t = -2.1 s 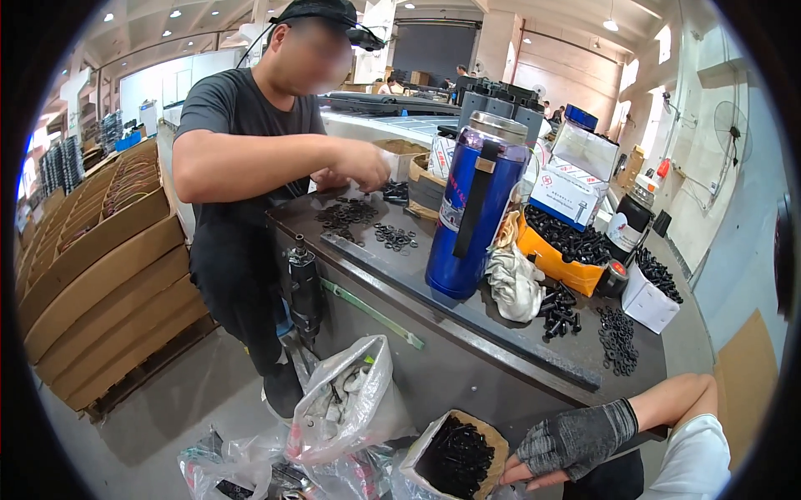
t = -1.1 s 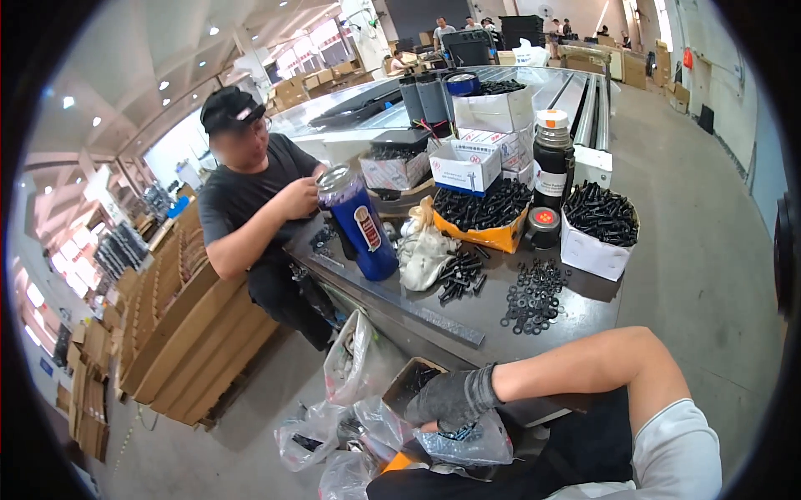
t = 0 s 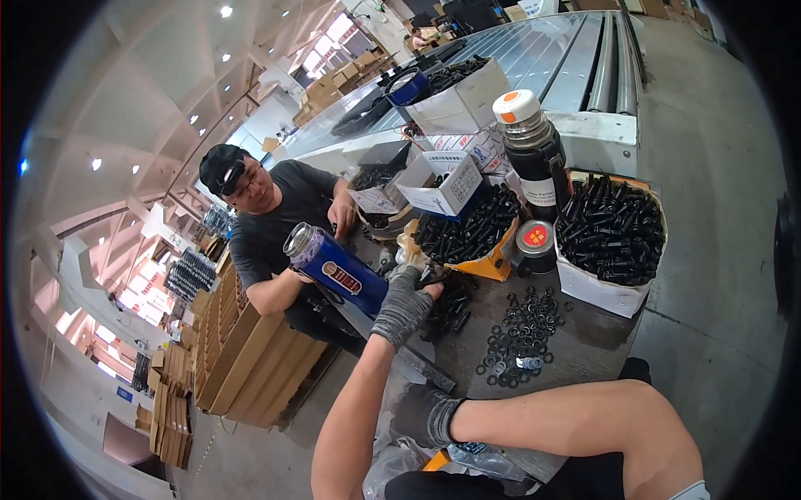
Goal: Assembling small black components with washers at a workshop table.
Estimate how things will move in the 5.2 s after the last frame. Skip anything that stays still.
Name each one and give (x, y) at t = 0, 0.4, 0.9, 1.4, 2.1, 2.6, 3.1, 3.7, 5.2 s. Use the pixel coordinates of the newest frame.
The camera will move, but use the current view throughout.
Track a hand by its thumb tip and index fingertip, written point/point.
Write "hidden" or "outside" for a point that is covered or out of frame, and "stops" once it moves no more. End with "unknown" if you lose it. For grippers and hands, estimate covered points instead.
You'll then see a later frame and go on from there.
handful of black bolts: (434, 287) (437, 296) (445, 303) stops
left hand: (438, 285)/(432, 275) (430, 281)/(424, 271) (340, 416)/(354, 418) (357, 424)/(368, 423) (378, 425)/(384, 426) (393, 429)/(389, 424) (363, 435)/(361, 436) (371, 479)/(368, 479) (412, 404)/(415, 396)
right hand: (414, 429)/(410, 425) (422, 432)/(415, 427) (427, 433)/(422, 423) (421, 436)/(417, 426) outside outside unknown

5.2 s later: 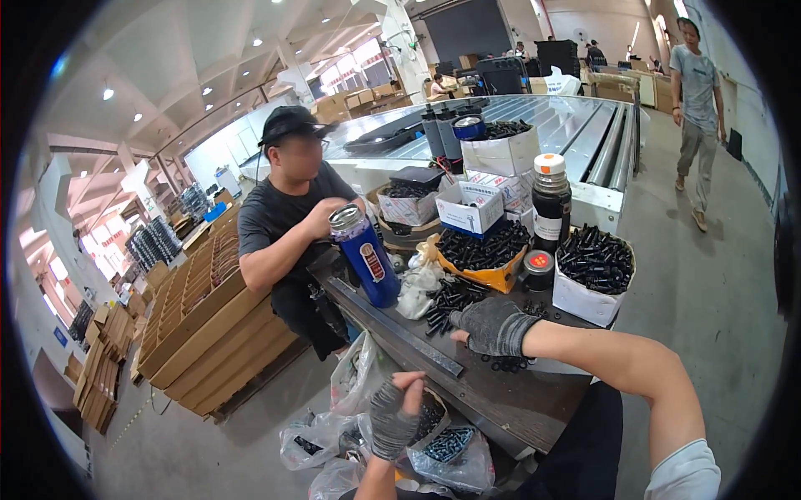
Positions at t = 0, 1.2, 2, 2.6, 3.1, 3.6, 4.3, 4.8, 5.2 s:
pair of black bolts: hidden hidden (443, 393) (453, 392) (480, 362) (478, 355) (468, 351) (464, 354) (456, 364)
small black washer: hidden hidden hidden (518, 327) (512, 327) (491, 343) (475, 347) (470, 352) hidden
left hand: (418, 383)/(422, 375) (416, 391)/(413, 378) (437, 402)/(433, 392) (448, 399)/(446, 390) (472, 372)/(466, 363) (478, 364)/(469, 355) (461, 359)/(456, 354) (459, 359)/(455, 353) (446, 368)/(449, 360)
right hand: (457, 342)/(461, 329) (427, 383)/(426, 373) (521, 349)/(524, 314) (525, 327)/(521, 322) (518, 329)/(512, 328) (501, 344)/(495, 341) (481, 348)/(482, 340) (476, 348)/(478, 341) (526, 318)/(522, 312)

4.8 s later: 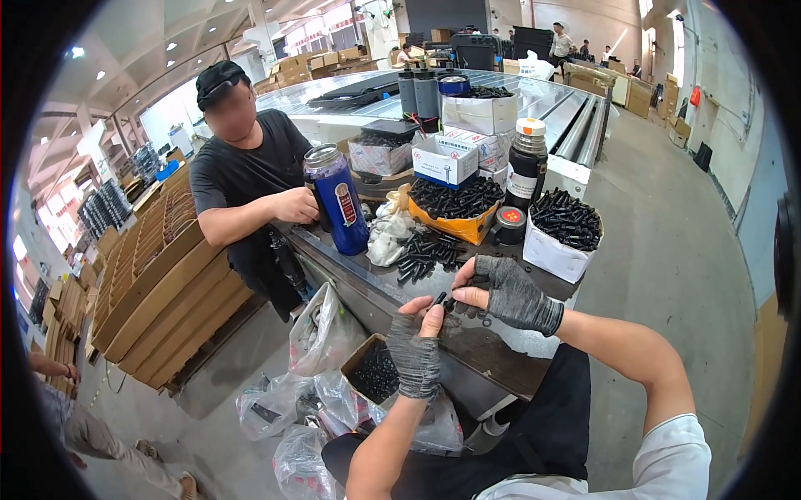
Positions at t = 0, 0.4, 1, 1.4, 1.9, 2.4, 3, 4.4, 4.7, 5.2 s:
pair of black bolts: (442, 301) (434, 312) (443, 318) (447, 317) (453, 311) (446, 313) (431, 319) hidden (403, 431) hidden
small black washer: hidden hidden hidden (505, 285) (454, 301) (442, 307) hidden hidden hidden hidden
left hand: (437, 307)/(431, 301) (425, 316)/(425, 309) (435, 322)/(433, 314) (437, 322)/(435, 315) (445, 319)/(445, 313) (441, 316)/(439, 309) (431, 324)/(427, 311) (405, 421)/(401, 409) (406, 437)/(403, 431) (412, 436)/(412, 426)
right hand: (459, 293)/(458, 287) (502, 268)/(498, 263) (510, 288)/(506, 280) (510, 289)/(511, 281) (459, 304)/(454, 301) (450, 305)/(443, 299) (439, 319)/(435, 308) (414, 414)/(391, 414) (414, 425)/(393, 431) (418, 431)/(406, 438)

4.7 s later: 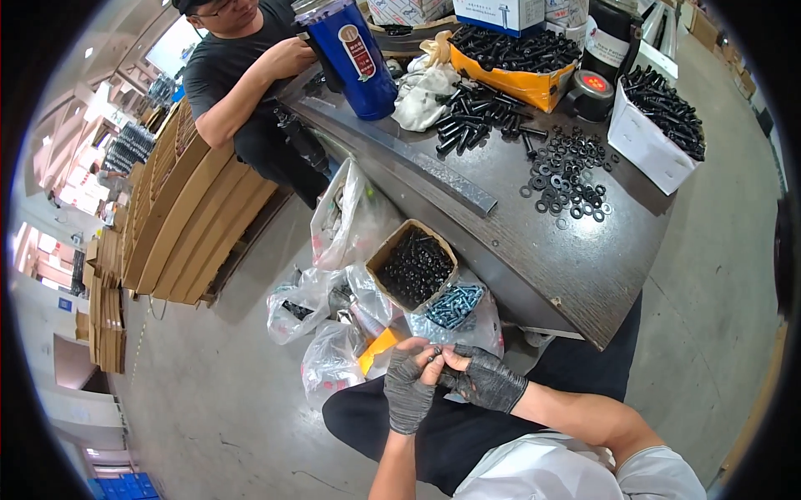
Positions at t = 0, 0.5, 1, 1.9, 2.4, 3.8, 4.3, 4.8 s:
pair of black bolts: hidden hidden hidden hidden hidden (535, 126) (536, 188) (545, 243)
left hand: (440, 359)/(437, 350) (447, 359)/(448, 347) (430, 263)/(434, 255) (405, 266)/(402, 260) (455, 242)/(458, 232) (533, 144)/(521, 132) (536, 201)/(525, 183) (533, 257)/(527, 239)
right hand: (450, 349)/(425, 351) (455, 350)/(441, 357) (460, 342)/(448, 351) (477, 387)/(469, 389) (589, 204)/(585, 179) (562, 147)/(546, 123) (563, 183)/(549, 159) (598, 173)/(599, 158)

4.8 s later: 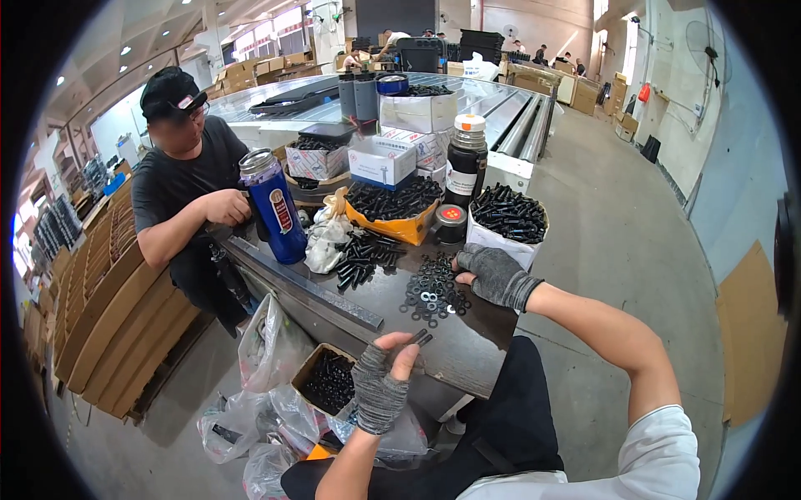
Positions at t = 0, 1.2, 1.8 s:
pair of black bolts: (421, 337) (411, 324) (404, 321)
left hand: (414, 349)/(407, 338) (407, 337)/(398, 326) (396, 333)/(395, 324)
right hand: (460, 280)/(460, 268) (431, 315)/(429, 316) (422, 319)/(421, 306)

